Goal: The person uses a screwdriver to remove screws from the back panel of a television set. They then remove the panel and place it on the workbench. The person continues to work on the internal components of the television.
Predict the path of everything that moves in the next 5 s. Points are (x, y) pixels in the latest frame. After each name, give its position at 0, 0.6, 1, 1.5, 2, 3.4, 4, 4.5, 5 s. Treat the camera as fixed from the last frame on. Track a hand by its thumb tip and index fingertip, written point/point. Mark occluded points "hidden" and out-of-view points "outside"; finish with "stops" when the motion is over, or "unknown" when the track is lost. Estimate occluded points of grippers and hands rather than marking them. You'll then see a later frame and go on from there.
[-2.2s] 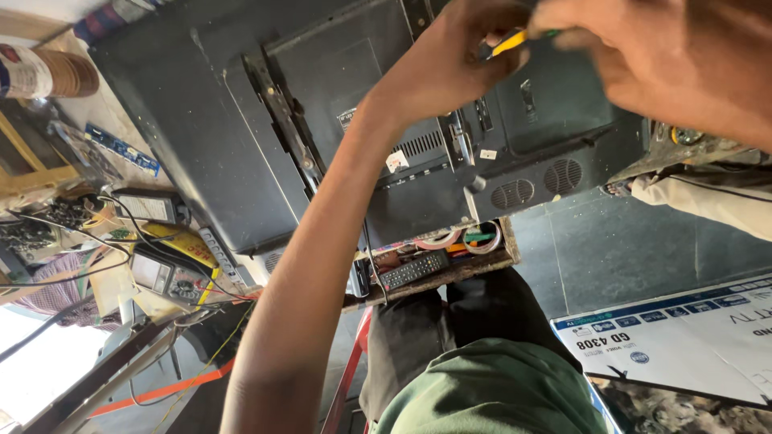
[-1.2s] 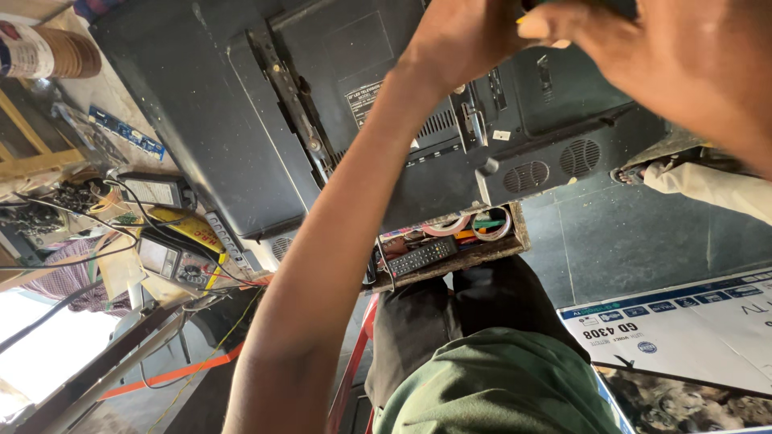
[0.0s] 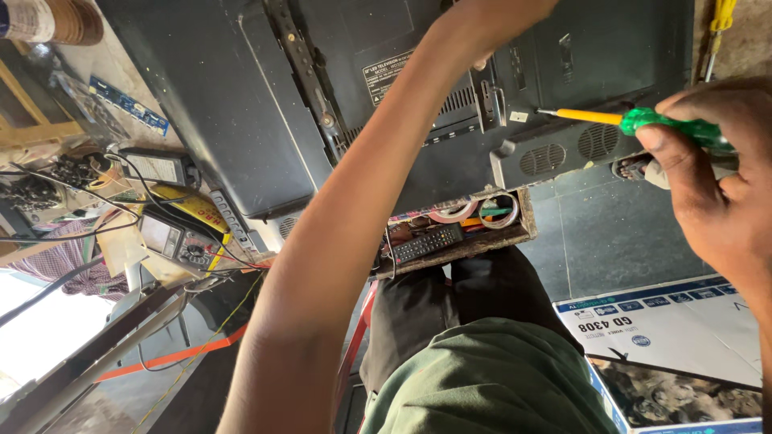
screwdriver with green handle and yellow shaft: (630, 121) (630, 108) (636, 100) (629, 97) (625, 92) (600, 75) (599, 72) (598, 70) (600, 78)
right hand: (651, 133)/(673, 122) (660, 124)/(672, 108) (675, 113)/(689, 95) (661, 113)/(676, 96) (665, 117)/(678, 92) (632, 87)/(615, 75) (645, 116)/(608, 77) (633, 91)/(612, 69) (626, 83)/(615, 65)

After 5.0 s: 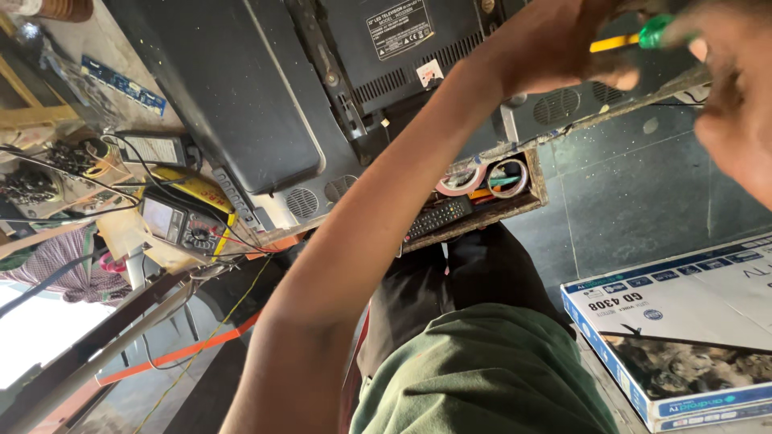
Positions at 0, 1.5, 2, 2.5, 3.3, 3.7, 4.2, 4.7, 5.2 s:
screwdriver with green handle and yellow shaft: (647, 36) (545, 84) (566, 81) (581, 71) (537, 82) (540, 66) (525, 87) outside outside
left hand: (642, 76)/(641, 12) (565, 136)/(564, 126) (474, 129)/(480, 98) (488, 115)/(514, 50) (533, 90)/(525, 54) (538, 76)/(526, 46) (475, 69)/(484, 33) (456, 78)/(468, 55) (458, 99)/(471, 84)
right hand: (677, 40)/(665, 21) (636, 90)/(649, 71) (613, 92)/(639, 71) (610, 97)/(649, 76) (531, 121)/(529, 73) (527, 106)/(547, 66) (541, 98)/(538, 55) (710, 84)/(744, 42) outside

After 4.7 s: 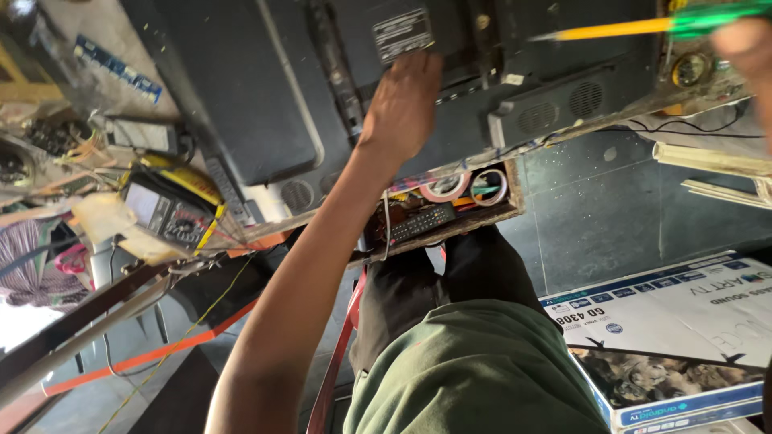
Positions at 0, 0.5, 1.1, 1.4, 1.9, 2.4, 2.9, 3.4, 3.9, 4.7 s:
screwdriver with green handle and yellow shaft: (671, 24) (720, 64) (698, 72) (697, 83) outside outside outside (739, 55) (733, 39) outside
left hand: (425, 93)/(434, 72) (425, 108)/(434, 94) (610, 112)/(610, 66) (621, 106)/(619, 51) (626, 102)/(609, 44) (608, 105)/(606, 47) (609, 105)/(608, 46) (692, 90)/(711, 45) (703, 64)/(706, 36) (614, 62)/(630, 54)
right hand: (619, 85)/(638, 50) (730, 86)/outside (692, 91)/(717, 76) (688, 116)/(714, 96) outside outside outside (745, 85)/(740, 68) (760, 65)/(762, 46) outside

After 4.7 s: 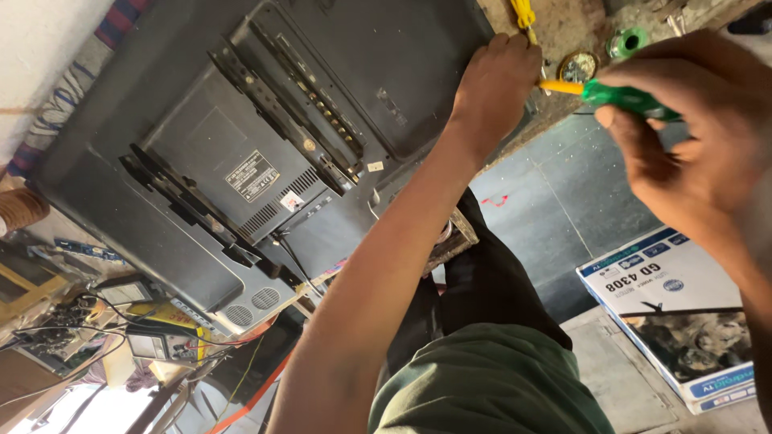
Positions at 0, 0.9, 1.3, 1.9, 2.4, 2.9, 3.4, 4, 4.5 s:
screwdriver with green handle and yellow shaft: (590, 92) (647, 122) (660, 124) (647, 124) (616, 114) (610, 122) (607, 111) (607, 124) (639, 93)
left hand: (517, 80)/(530, 68) (535, 72)/(542, 58) (534, 80)/(542, 62) (573, 37)/(570, 50) (590, 135)/(606, 97) (526, 100)/(546, 83) (528, 111)/(551, 86) (535, 127)/(556, 102) (627, 120)/(619, 89)
right hand: (604, 98)/(614, 68) (665, 143)/(689, 129) (691, 148)/(715, 137) (676, 130)/(711, 168) (650, 139)/(633, 106) (608, 148)/(648, 147) (603, 124)/(633, 109) (648, 163)/(614, 138) (639, 118)/(644, 86)

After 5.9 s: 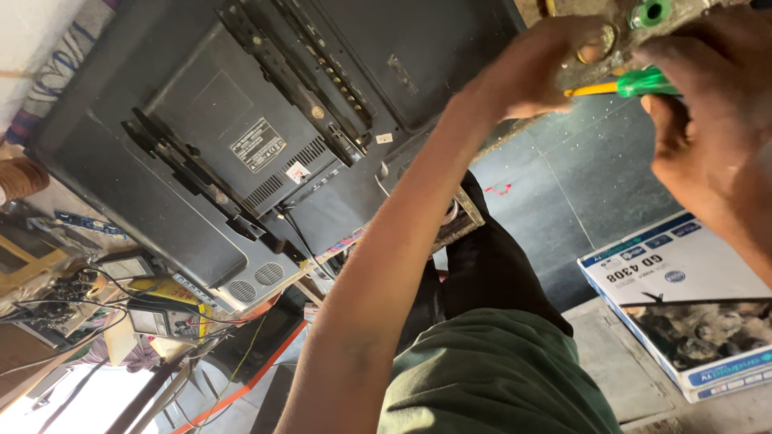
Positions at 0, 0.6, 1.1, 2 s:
screwdriver with green handle and yellow shaft: (625, 86) (633, 86) (644, 137) (683, 146)
left hand: (578, 98)/(588, 56) (537, 81)/(548, 75) outside unknown
right hand: (642, 83)/(643, 58) (677, 105)/(685, 74) (697, 163)/(703, 135) (744, 172)/(761, 136)

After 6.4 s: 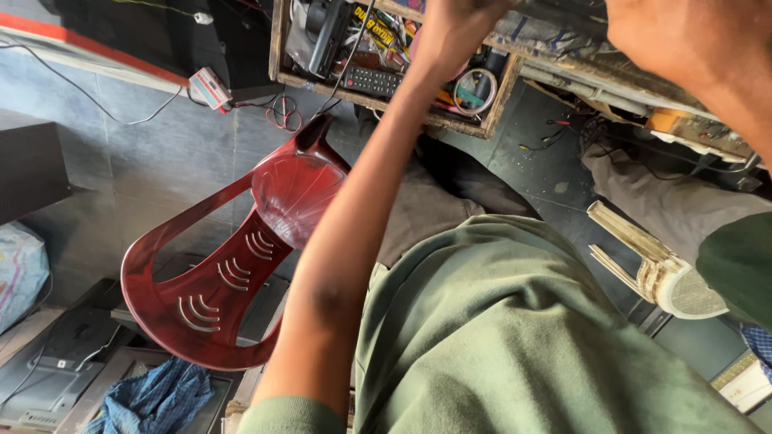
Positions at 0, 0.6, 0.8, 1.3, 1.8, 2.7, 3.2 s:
left hand: outside (510, 35)/(506, 13) (512, 33)/(510, 9) (523, 33)/(511, 7) (523, 27)/(519, 1) (417, 26)/(411, 15) (463, 43)/(462, 31)
right hand: (622, 17)/(614, 10) (612, 5)/outside (609, 3)/outside outside outside outside outside

